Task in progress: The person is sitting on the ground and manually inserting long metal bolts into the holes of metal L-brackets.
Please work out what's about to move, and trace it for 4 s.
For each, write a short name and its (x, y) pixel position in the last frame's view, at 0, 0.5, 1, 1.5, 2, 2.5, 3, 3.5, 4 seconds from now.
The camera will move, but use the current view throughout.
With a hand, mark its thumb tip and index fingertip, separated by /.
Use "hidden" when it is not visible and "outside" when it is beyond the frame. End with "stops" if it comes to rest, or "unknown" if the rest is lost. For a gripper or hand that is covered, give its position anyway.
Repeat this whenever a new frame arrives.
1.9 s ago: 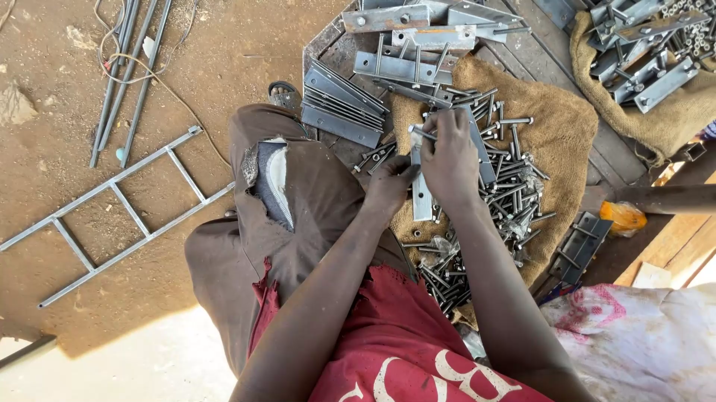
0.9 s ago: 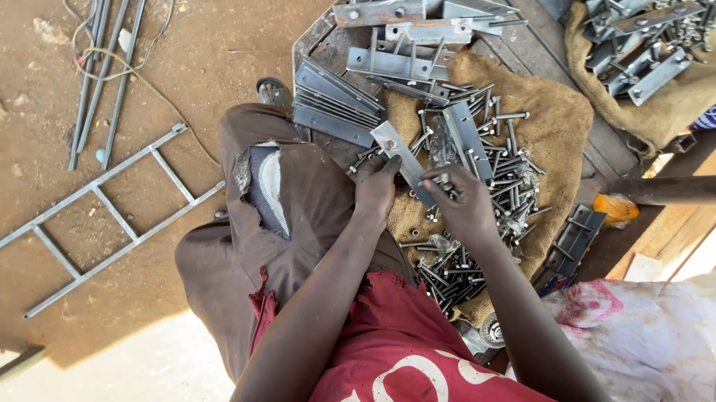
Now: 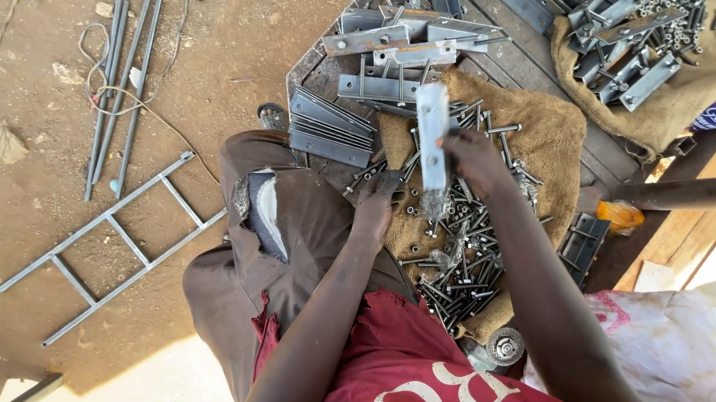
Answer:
steel L-bracket: (433, 136) (456, 78) stops
steel L-bracket: (463, 157) (463, 157) (463, 157) (463, 157) (463, 157) (455, 139) (449, 161) (390, 183) (398, 188)
long steel bolt: hidden hidden hidden hidden hidden hidden hidden (412, 167) (397, 161)
clear plastic bag: (440, 179) (440, 179) (440, 179) (443, 152) (447, 264) stops
right hand: (436, 138)/(444, 136) (472, 143)/(479, 142) (466, 177)/(473, 174) (415, 179)/(413, 164) (414, 165)/(429, 162) (455, 158)/(453, 154) (452, 157)/(458, 155) (423, 157)/(426, 165) (403, 158)/(403, 151)

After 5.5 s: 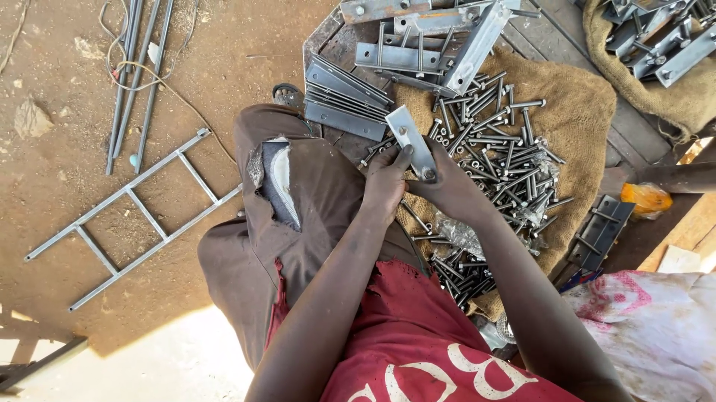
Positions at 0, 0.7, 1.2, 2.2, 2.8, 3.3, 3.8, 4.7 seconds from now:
steel L-bracket: (412, 144) (448, 49) stops
rust-stained steel L-bracket: hidden hidden hidden (347, 122) (366, 139) (381, 134) (379, 120) (407, 129)
long steel bolt: (403, 130) (427, 28) stops
long steel bolt: (428, 174) (446, 73) stops
long steel bolt: hidden hidden hidden hidden hidden (453, 135) (444, 131) (431, 96)
long steel bolt: hidden hidden hidden hidden hidden hidden (471, 125) (462, 100)
left hand: (407, 151)/(408, 151) (405, 147)/(409, 147) (402, 143)/(404, 154) (372, 137)/(375, 147) (380, 133)/(373, 143) (390, 142)/(386, 149) (382, 132)/(387, 143) (391, 146)/(400, 139)
right hand: (400, 181)/(421, 139) (489, 79)/(493, 72) (471, 153)/(488, 145) (391, 130)/(398, 128) (405, 171)/(407, 163) (464, 144)/(468, 127) (451, 125)/(456, 115) (436, 103)/(441, 87)

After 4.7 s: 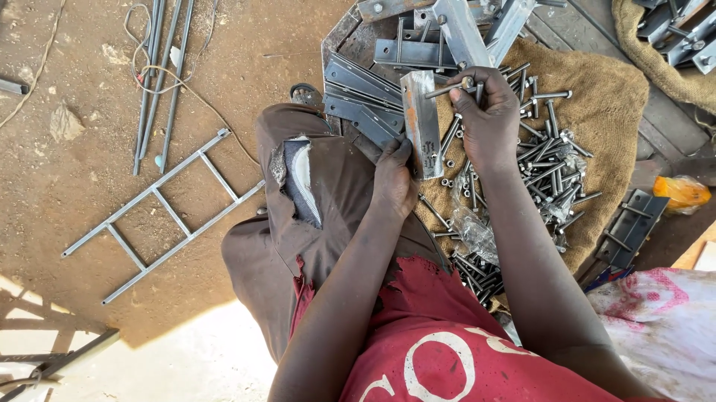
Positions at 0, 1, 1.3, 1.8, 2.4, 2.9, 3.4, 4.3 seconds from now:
rust-stained steel L-bracket: (422, 124) (420, 120) (419, 126) (461, 100) (496, 22) stops
steel L-bracket: (369, 123) (369, 123) (369, 123) (369, 123) (369, 123) (369, 123) (383, 132) (401, 149)
long steel bolt: (446, 89) (427, 103) (421, 98) (458, 69) hidden hidden hidden hidden
long steel bolt: (479, 93) (440, 142) (431, 153) (469, 123) hidden hidden hidden hidden
long steel bolt: hidden hidden hidden hidden hidden hidden (491, 107) (448, 118)
left hand: (406, 142)/(415, 135) (407, 143)/(413, 145) (407, 139)/(415, 138) (424, 138)/(424, 136) (414, 144)/(423, 142) (412, 140)/(415, 144) (395, 126)/(399, 141) (412, 147)/(393, 133)
right hand: (451, 96)/(457, 79) (424, 162)/(418, 144) (433, 129)/(440, 116) (467, 104)/(470, 100) (537, 41)/(536, 41) (526, 112)/(521, 100) (486, 116)/(493, 118) (468, 122)/(463, 116)

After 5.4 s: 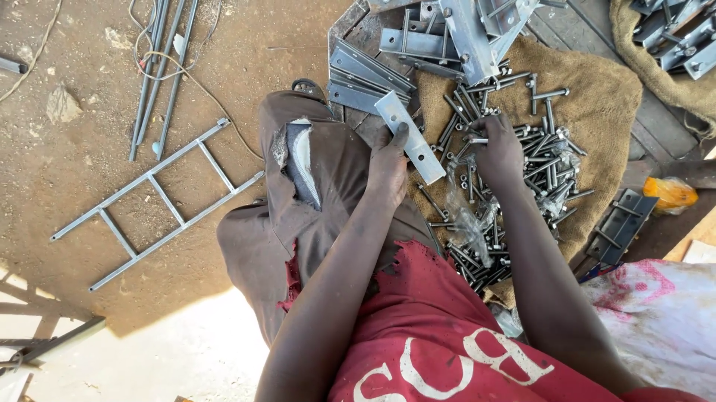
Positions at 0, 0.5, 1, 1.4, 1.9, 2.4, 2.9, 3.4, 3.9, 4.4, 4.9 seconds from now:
steel L-bracket: (409, 137) (409, 135) (407, 131) (406, 133) (406, 130) (403, 124) (424, 140) (429, 142) (443, 87) outside (490, 13)
long steel bolt: (475, 126) (438, 144) (435, 148) hidden hidden hidden (436, 158) (441, 157) (453, 120) (468, 74) (487, 18)
long steel bolt: (478, 141) (466, 148) (437, 164) (426, 135) (418, 128) (409, 120) (406, 120) (411, 122) (417, 94) (443, 39) outside
left hand: (406, 122)/(402, 122) (400, 128)/(391, 120) (400, 132)/(395, 130) (401, 130)/(397, 124) (411, 133)/(410, 127) (418, 137)/(417, 133) (417, 139)/(417, 131) (418, 135)/(412, 130) (409, 127)/(413, 129) (411, 131)/(415, 137) (403, 136)/(408, 139)
right hand: (471, 138)/(475, 133) (453, 139)/(455, 133) (431, 156)/(434, 146) (435, 145)/(433, 135) (427, 128)/(420, 123) (416, 116)/(411, 115) (458, 107)/(457, 97) (490, 147)/(505, 128) (440, 114)/(452, 94) (489, 17)/outside (369, 107)/(378, 92)

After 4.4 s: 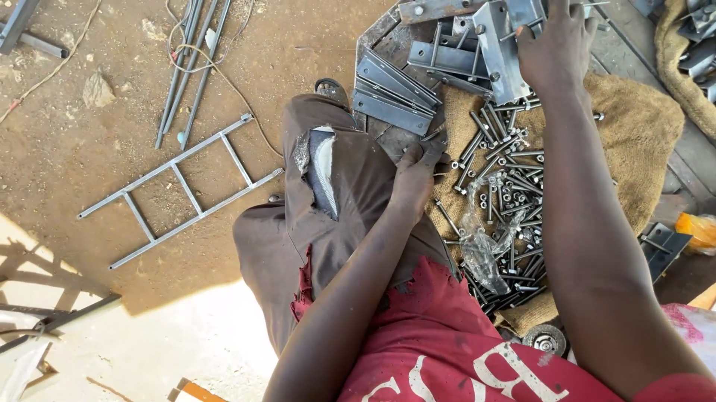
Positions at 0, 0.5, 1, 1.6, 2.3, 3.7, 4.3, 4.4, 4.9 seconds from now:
steel L-bracket: (528, 16) (529, 32) stops
steel L-bracket: hidden hidden (386, 90) (428, 149) (448, 167) (442, 154) (439, 146) (442, 152) (439, 156)
long steel bolt: (500, 91) (525, 34) stops
long steel bolt: (475, 53) outside hidden hidden hidden hidden hidden hidden hidden
long steel bolt: hidden hidden hidden (484, 124) (495, 119) (426, 134) stops
long steel bolt: hidden hidden hidden hidden hidden (470, 167) (458, 175) (457, 177) (444, 182)
left hand: (435, 145)/(439, 151) (426, 149)/(431, 152) (426, 143)/(431, 155) (443, 143)/(432, 145) (471, 167)/(453, 160) (438, 149)/(437, 154) (437, 149)/(436, 156) (435, 149)/(436, 156) (433, 140)/(436, 155)
right hand: (526, 32)/outside (394, 117)/(403, 103) (409, 109)/(417, 107) (497, 138)/(492, 139) (506, 132)/(505, 142) (472, 174)/(472, 161) (442, 186)/(459, 166) (460, 164)/(473, 154) (486, 164)/(490, 151)

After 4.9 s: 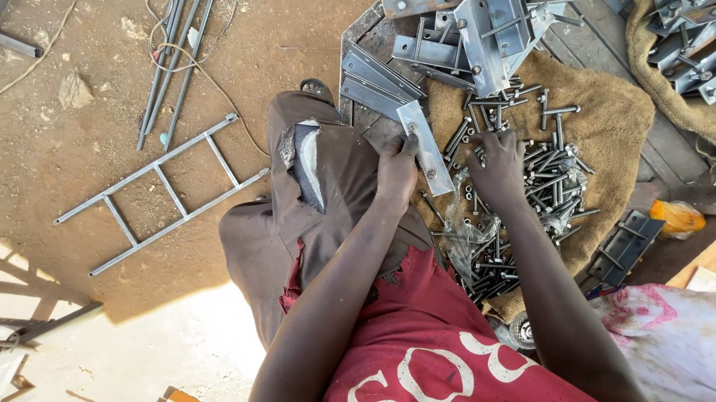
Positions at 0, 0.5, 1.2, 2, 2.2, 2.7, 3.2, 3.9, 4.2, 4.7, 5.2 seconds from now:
steel L-bracket: (425, 147) (424, 98) (436, 32) stops
steel L-bracket: (373, 98) (373, 98) (373, 98) (373, 98) (373, 98) (373, 98) (373, 98) (373, 98) (373, 98) (375, 103) (399, 116)
long steel bolt: (412, 127) (411, 79) hidden hidden hidden hidden hidden hidden hidden hidden hidden
long steel bolt: hidden hidden hidden (447, 152) (437, 140) (423, 120) (416, 117) (397, 92) (396, 94) (399, 101) (422, 116)
long steel bolt: hidden hidden hidden hidden hidden (454, 77) (435, 119) hidden hidden hidden hidden
left hand: (419, 131)/(423, 146) (409, 133)/(415, 136) (411, 134)/(419, 135) (412, 131)/(417, 141) (411, 128)/(416, 139) (391, 123)/(401, 134) (401, 124)/(413, 136) (408, 125)/(411, 137) (405, 125)/(408, 142) (400, 125)/(405, 142) (403, 126)/(387, 133)
right hand: (470, 155)/(475, 143) (434, 129)/(438, 95) (462, 53)/(468, 38) (461, 157)/(460, 142) (453, 147)/(447, 140) (445, 86)/(430, 105) (418, 131)/(411, 119) (397, 103)/(406, 93) (394, 97)/(407, 95) (402, 110)/(413, 102) (414, 123)/(422, 127)

